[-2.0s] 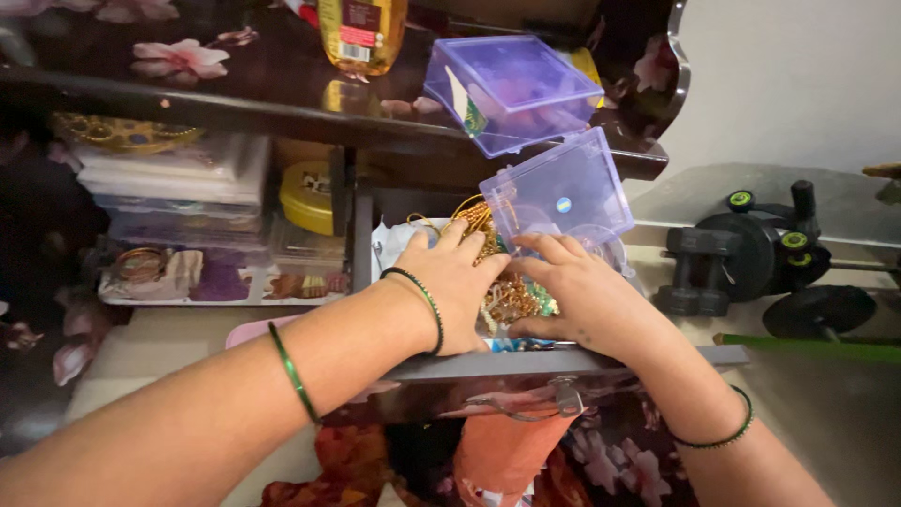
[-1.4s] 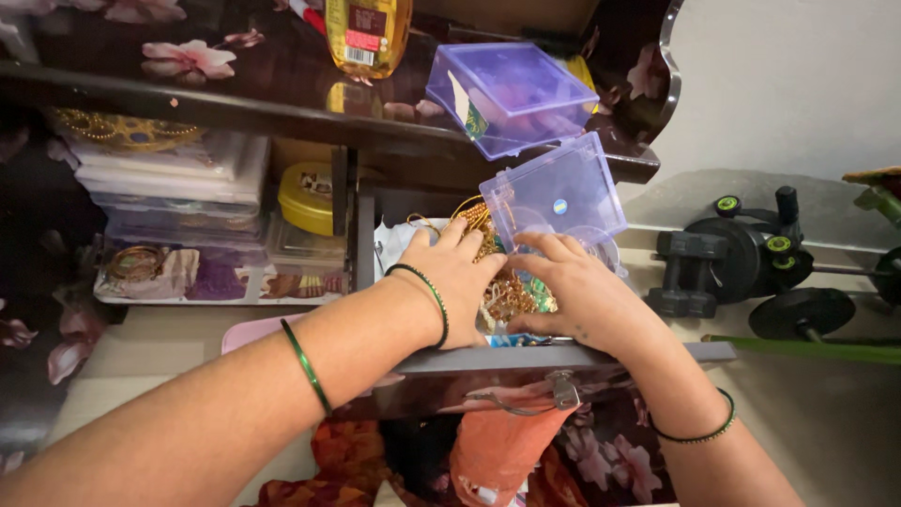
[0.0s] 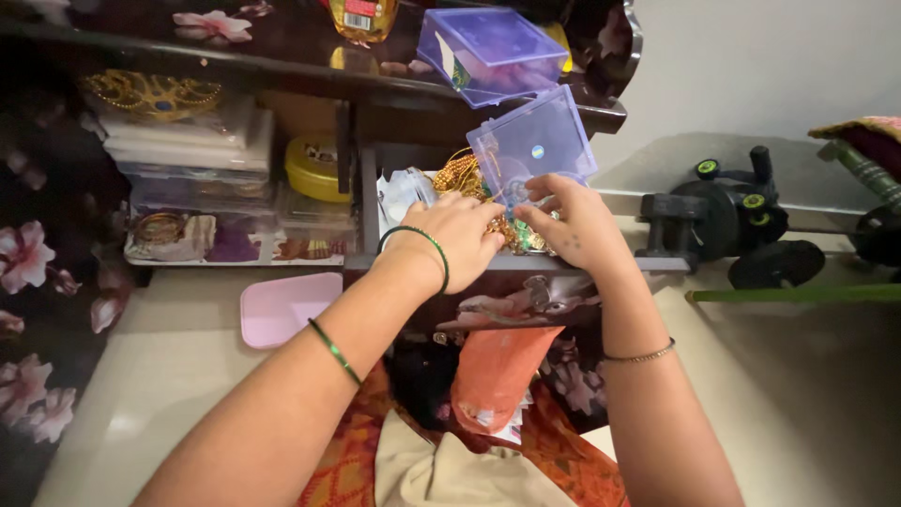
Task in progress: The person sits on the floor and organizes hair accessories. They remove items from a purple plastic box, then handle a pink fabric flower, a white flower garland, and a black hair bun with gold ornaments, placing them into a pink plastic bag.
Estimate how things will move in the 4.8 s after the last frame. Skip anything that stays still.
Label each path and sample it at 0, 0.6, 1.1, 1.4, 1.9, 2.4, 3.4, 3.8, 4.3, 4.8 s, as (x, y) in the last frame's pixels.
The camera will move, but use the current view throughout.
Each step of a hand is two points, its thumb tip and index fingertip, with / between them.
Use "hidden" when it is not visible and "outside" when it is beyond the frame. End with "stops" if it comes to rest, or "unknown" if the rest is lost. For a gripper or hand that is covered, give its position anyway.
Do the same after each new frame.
purple plastic box with hinged lid: (507, 92) (507, 92) (507, 92) (507, 92) (507, 92) (496, 118) (655, 292) (557, 317) (477, 194) (488, 191)
dark floral drawer: (514, 293) (514, 293) (514, 293) (514, 293) (514, 293) (514, 293) (514, 293) (514, 293) (437, 107) (391, 64)
left hand: (498, 239)/(495, 208) (487, 230)/(485, 214) (502, 278)/(480, 283) (480, 259)/(460, 266) (469, 257)/(482, 217) (472, 125)/(498, 82) (550, 334)/(539, 253) (475, 334)/(487, 271) (427, 174)/(431, 139) (442, 179)/(443, 150)
right hand: (519, 211)/(530, 186) (511, 209)/(524, 193) (505, 238)/(511, 205) (499, 220)/(506, 187) (500, 254)/(508, 220) (533, 193)/(546, 158) (746, 391)/(772, 330) (613, 369)/(613, 307) (528, 226)/(532, 200) (526, 206)/(530, 177)

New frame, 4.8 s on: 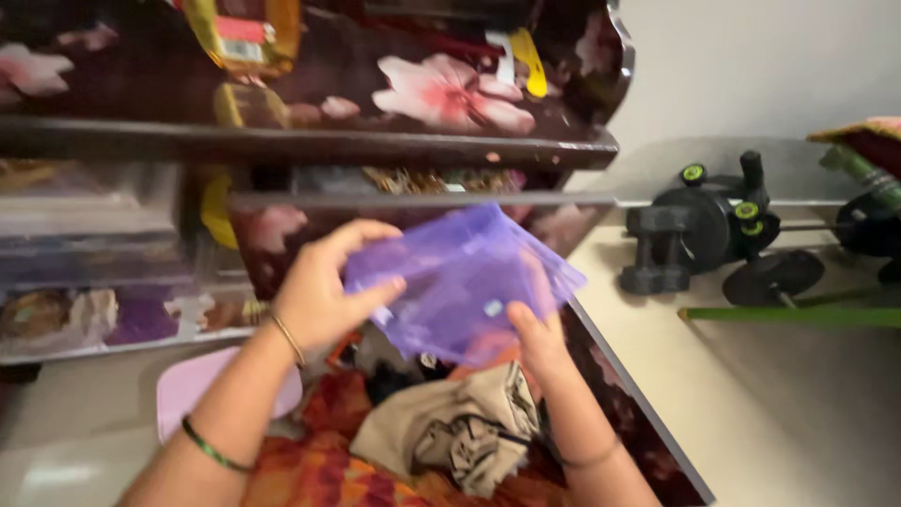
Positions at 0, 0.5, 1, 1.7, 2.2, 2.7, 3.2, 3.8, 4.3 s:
purple plastic box with hinged lid: (462, 284) (440, 349) (383, 415) (353, 391) outside (435, 494) outside (432, 488) (441, 466)
cream cloth with black pattern: (453, 430) (453, 430) (453, 430) (709, 389) outside outside (546, 475) (542, 485) (546, 492)
left hand: (397, 286)/(395, 242) (385, 383)/(369, 304) (332, 404)/(350, 375) (301, 317)/(343, 309) (427, 406)/(460, 398) (438, 434)/(463, 413) (436, 422)/(463, 410) (431, 429)/(451, 406) (417, 429)/(443, 407)
right hand: (513, 305)/(513, 250) (501, 312)/(473, 305) (527, 349)/(493, 347) (859, 428)/(839, 383) (433, 429)/(444, 401) (482, 424)/(478, 377) (439, 466)/(437, 424) (480, 444)/(473, 411) (449, 453)/(447, 416)

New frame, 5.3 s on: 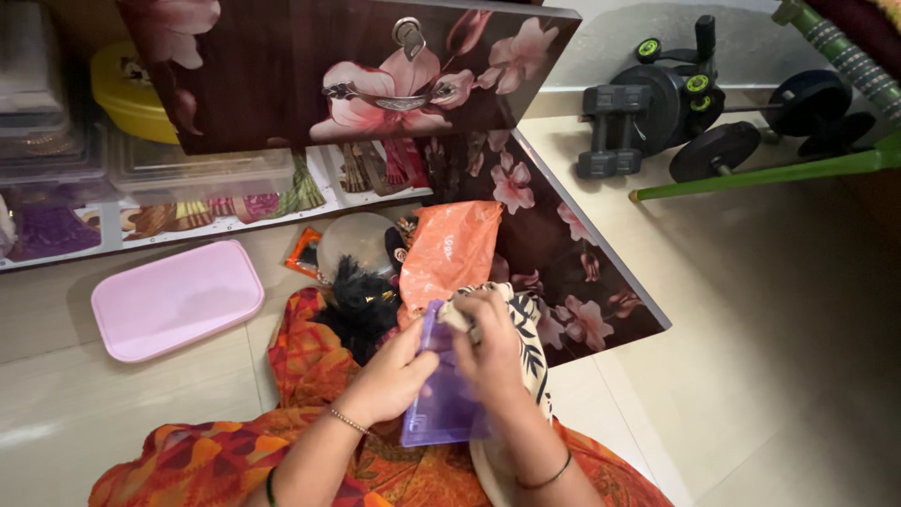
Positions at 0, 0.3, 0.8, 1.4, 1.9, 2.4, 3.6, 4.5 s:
purple plastic box with hinged lid: (443, 387) (443, 369) (434, 342) (443, 308) (423, 298) (391, 327) (437, 309) (435, 313)
cream cloth with black pattern: (518, 366) (512, 369) (504, 364) (504, 375) (490, 394) (477, 415) (493, 419) (505, 408)
left hand: (431, 358)/(444, 318) (434, 340)/(441, 328) (432, 333)/(440, 310) (406, 315)/(415, 293) (380, 298)/(389, 274) (358, 282)/(379, 274) (411, 308)/(400, 275) (388, 297)/(386, 271)
right hand: (458, 323)/(457, 300) (470, 308)/(475, 300) (462, 314)/(467, 306) (461, 339)/(465, 317) (452, 345)/(456, 330) (450, 331)/(476, 294) (460, 308)/(465, 281) (453, 384)/(429, 375)

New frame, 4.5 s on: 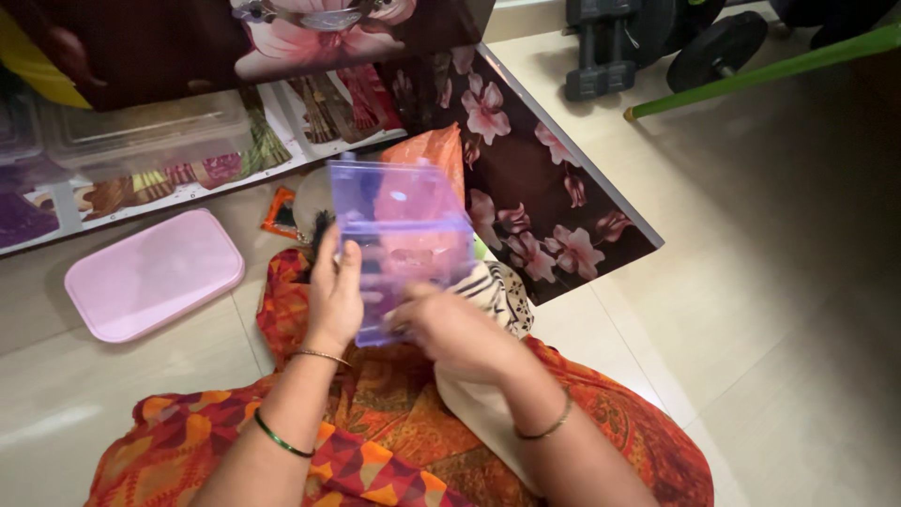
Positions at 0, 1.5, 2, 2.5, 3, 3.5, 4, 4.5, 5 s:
purple plastic box with hinged lid: (403, 253) (419, 253) (369, 236) (465, 284) (433, 242) (500, 308) hidden (612, 355) (559, 369)
cream cloth with black pattern: (486, 345) (489, 341) (539, 457) outside stops
orange-pink plastic bag: (422, 176) (422, 176) (422, 176) (422, 176) (422, 176) (422, 176) (422, 176) (422, 176) (402, 212)
left hand: (347, 241)/(345, 214) (379, 271)/(374, 242) (308, 246)/(292, 209) (420, 206)/(402, 173) (405, 220)/(401, 185) (434, 269)/(440, 225) (595, 377)/(569, 296) (498, 300)/(492, 268) (376, 237)/(375, 226)
right hand: (424, 325)/(397, 319) (376, 342)/(366, 327) outside (580, 293)/(570, 271) (590, 255)/(595, 248) (660, 315)/(603, 264) (660, 349)/(662, 320) (642, 325)/(645, 330) (575, 331)/(575, 338)

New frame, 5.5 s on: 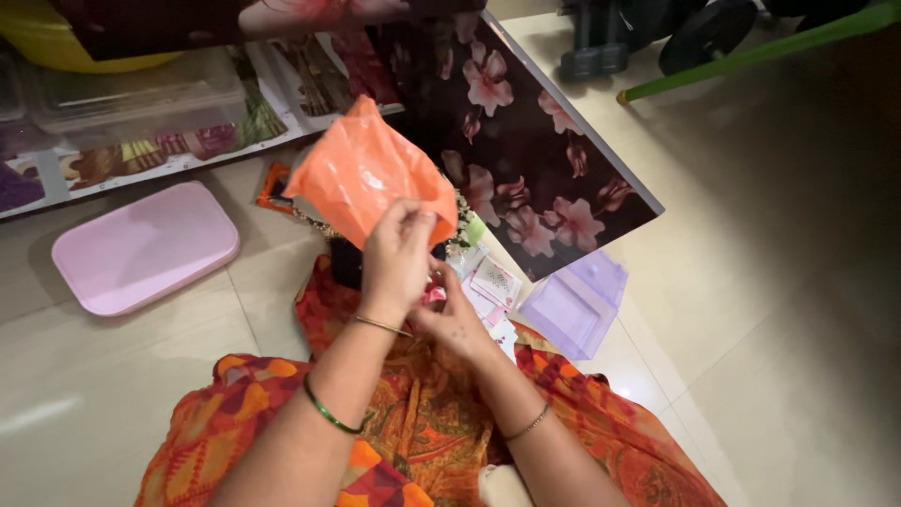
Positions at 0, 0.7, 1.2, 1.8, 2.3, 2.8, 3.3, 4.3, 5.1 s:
orange-pink plastic bag: (369, 176) (508, 280) (508, 296) (476, 250) (482, 271) (506, 313) (498, 282) (498, 279) (542, 288)
white garland with red roses: (434, 289) (560, 294) (535, 318) (506, 291) (605, 280) (513, 290) (505, 304) (589, 274) (534, 328)
left hand: (429, 210)/(430, 209) (484, 326)/(488, 272) (486, 324)/(487, 284) (503, 309)/(486, 237) (476, 317)/(468, 242) (511, 268)/(516, 258) (507, 287)/(506, 247) (555, 294)/(517, 256) (510, 299)/(531, 250)
right hand: (410, 309)/(424, 263) (578, 284)/(571, 281) (567, 289)/(565, 286) (508, 313)/(522, 276) (627, 268)/(613, 251) (546, 276)/(550, 268) (523, 285)/(523, 267) (598, 264)/(615, 244) (545, 297)/(533, 301)

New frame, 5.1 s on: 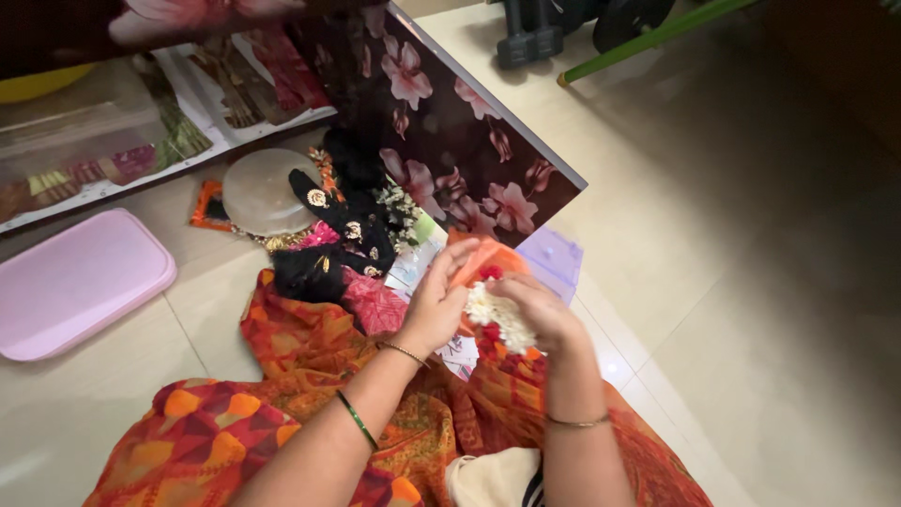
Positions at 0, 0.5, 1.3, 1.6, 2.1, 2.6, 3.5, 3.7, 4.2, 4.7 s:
orange-pink plastic bag: (490, 275) (493, 294) (443, 311) (431, 297) stops
white and green flower garland: (398, 214) (398, 214) (398, 214) (398, 214) (402, 207) (457, 233) (487, 274) (501, 292) (474, 284) (491, 259)
black hair scrunchie: hidden hidden hidden hidden (367, 208) (426, 240) (425, 236) (425, 235) (425, 235) hidden
left hand: (462, 290)/(476, 239) (474, 316)/(492, 263) (425, 330)/(412, 295) (373, 235)/(345, 213) (409, 247)/(389, 226) (408, 258)/(404, 226) (429, 231)/(446, 232) (479, 283)/(481, 244) (464, 257)/(477, 255) (446, 259)/(435, 228)
right hand: (499, 284)/(489, 289) (475, 305)/(468, 316) (452, 324)/(443, 304) (446, 238)/(442, 235) (422, 240)/(433, 234) (505, 213)/(503, 201) (506, 270)/(514, 236) (504, 273)/(504, 247) (500, 313)/(486, 271) (546, 251)/(549, 227)

